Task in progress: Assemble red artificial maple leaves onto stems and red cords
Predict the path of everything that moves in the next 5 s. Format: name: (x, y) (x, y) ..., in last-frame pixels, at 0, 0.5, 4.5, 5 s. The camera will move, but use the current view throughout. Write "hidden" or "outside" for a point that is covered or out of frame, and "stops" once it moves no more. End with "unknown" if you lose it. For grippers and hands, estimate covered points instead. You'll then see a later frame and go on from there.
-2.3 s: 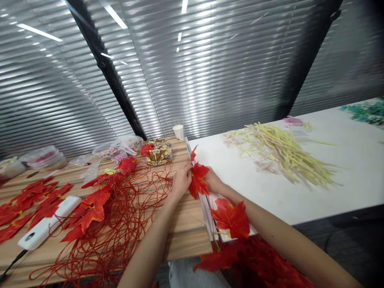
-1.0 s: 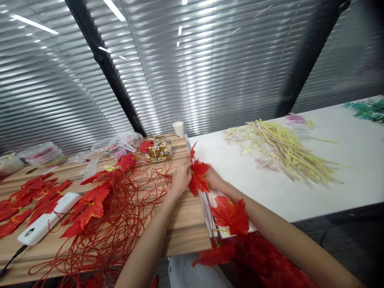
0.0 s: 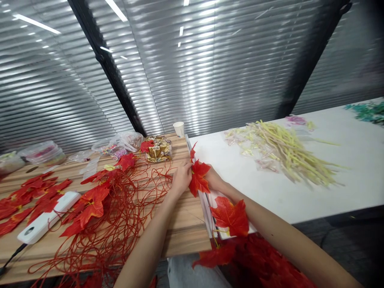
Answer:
red maple leaf garland stem: (199, 178) (199, 179) (207, 177) (207, 176)

